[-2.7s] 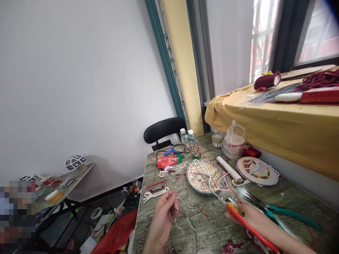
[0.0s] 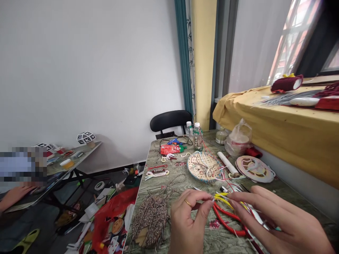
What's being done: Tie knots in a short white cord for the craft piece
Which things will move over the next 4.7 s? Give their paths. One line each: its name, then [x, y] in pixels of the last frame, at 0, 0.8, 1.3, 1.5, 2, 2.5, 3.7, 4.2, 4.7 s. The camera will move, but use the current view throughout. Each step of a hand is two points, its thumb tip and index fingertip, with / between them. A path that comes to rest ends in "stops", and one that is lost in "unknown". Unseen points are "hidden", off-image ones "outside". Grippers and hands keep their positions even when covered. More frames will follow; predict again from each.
short white cord: [218, 200] [219, 202] [221, 203] [223, 206] [229, 210] [232, 212] [221, 210] [220, 209] [222, 213]
left hand: [209, 199]/[214, 200] [213, 213]/[219, 194] [213, 210]/[229, 201] [215, 209]/[227, 206] [220, 213]/[223, 207] [222, 215]/[225, 211] [209, 209]/[219, 208] [211, 208]/[219, 214] [215, 211]/[225, 213]
right hand: [232, 203]/[228, 200] [229, 207]/[225, 210] [230, 210]/[225, 210] [231, 212]/[224, 211] [230, 213]/[225, 214] [228, 214]/[225, 221] [227, 216]/[225, 220] [232, 220]/[227, 220] [226, 216]/[229, 234]

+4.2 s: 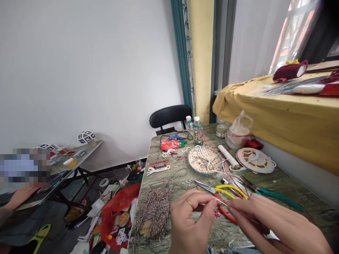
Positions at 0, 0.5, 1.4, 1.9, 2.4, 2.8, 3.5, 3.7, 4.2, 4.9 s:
short white cord: [220, 201] [223, 204] [225, 209] [230, 220] [224, 222] [225, 227] [225, 218] [228, 215] [233, 216] [233, 213]
left hand: [212, 200]/[219, 205] [215, 203]/[226, 204] [216, 206]/[229, 207] [218, 209]/[230, 211] [217, 210]/[229, 211] [215, 211]/[227, 213] [219, 214]/[231, 217] [221, 213]/[233, 216] [223, 214]/[233, 216] [234, 215]/[234, 220]
right hand: [233, 211]/[228, 211] [227, 207]/[230, 224] [225, 210]/[227, 221] [224, 207]/[223, 216] [217, 215]/[225, 218] [222, 194]/[219, 194] [232, 198]/[215, 187] [230, 223]/[216, 225] [235, 206]/[216, 200] [233, 202]/[243, 220]

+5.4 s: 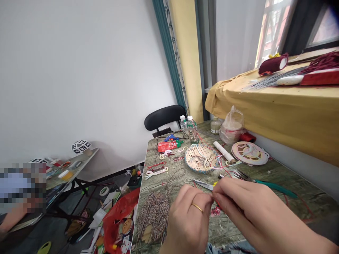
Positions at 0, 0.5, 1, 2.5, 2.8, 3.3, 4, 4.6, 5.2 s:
short white cord: [214, 198] [211, 198] [213, 203] [220, 215] [221, 202] [222, 222] [222, 213] [212, 198] [211, 199]
left hand: [206, 199]/[215, 206] [204, 198]/[211, 199] [211, 204]/[214, 201] [211, 211]/[225, 213] [210, 217]/[223, 218] [215, 216]/[228, 216] [225, 214]/[225, 221] [200, 200]/[211, 199] [207, 202]/[213, 201]
right hand: [218, 192]/[225, 212] [214, 198]/[212, 204] [216, 205]/[218, 218] [215, 212]/[201, 208] [230, 180]/[218, 177] [227, 233]/[208, 221] [219, 203]/[239, 223] [221, 205]/[221, 223] [216, 203]/[215, 207]

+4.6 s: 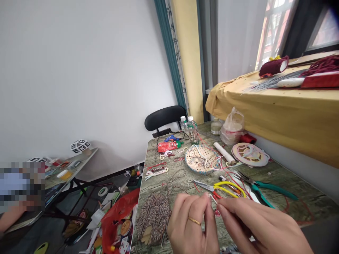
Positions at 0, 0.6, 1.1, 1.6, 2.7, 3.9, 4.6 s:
short white cord: [214, 199] [213, 200] [220, 210] [238, 221] [239, 231] [232, 212] [229, 216]
left hand: [202, 201]/[213, 200] [209, 203]/[216, 202] [209, 208]/[222, 208] [225, 219]/[242, 227] [228, 223]/[243, 235] [218, 225]/[228, 227] [232, 225]/[230, 222]
right hand: [223, 206]/[223, 224] [217, 204]/[216, 208] [222, 214]/[217, 217] unknown

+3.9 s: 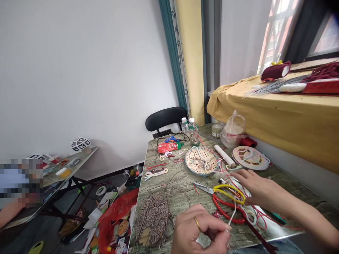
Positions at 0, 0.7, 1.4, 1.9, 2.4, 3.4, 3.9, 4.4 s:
short white cord: [233, 215] [230, 220] [223, 217] [219, 218] [226, 219] [217, 219] [219, 225] [219, 226]
left hand: [219, 228]/[229, 231] [233, 229]/[231, 226] [209, 210]/[222, 211] [213, 216]/[222, 218] [219, 218]/[223, 222] [208, 209]/[214, 215] [222, 226]/[222, 225] [204, 218]/[219, 220]
right hand: [239, 194]/[227, 179] [232, 212]/[237, 228] unknown

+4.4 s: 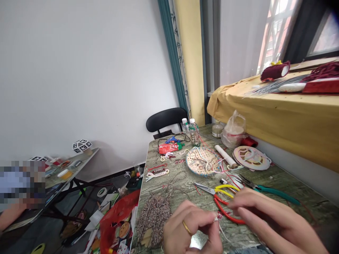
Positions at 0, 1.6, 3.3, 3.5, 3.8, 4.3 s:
short white cord: [220, 226] [225, 222] [218, 216] [219, 218] [222, 227] [221, 228]
left hand: [206, 218]/[220, 220] [216, 221]/[230, 224] [215, 217]/[222, 218] [211, 213]/[222, 216] [214, 216]/[222, 215] [217, 215]/[222, 211]
right hand: [230, 210]/[225, 212] [225, 216]/[233, 230] unknown

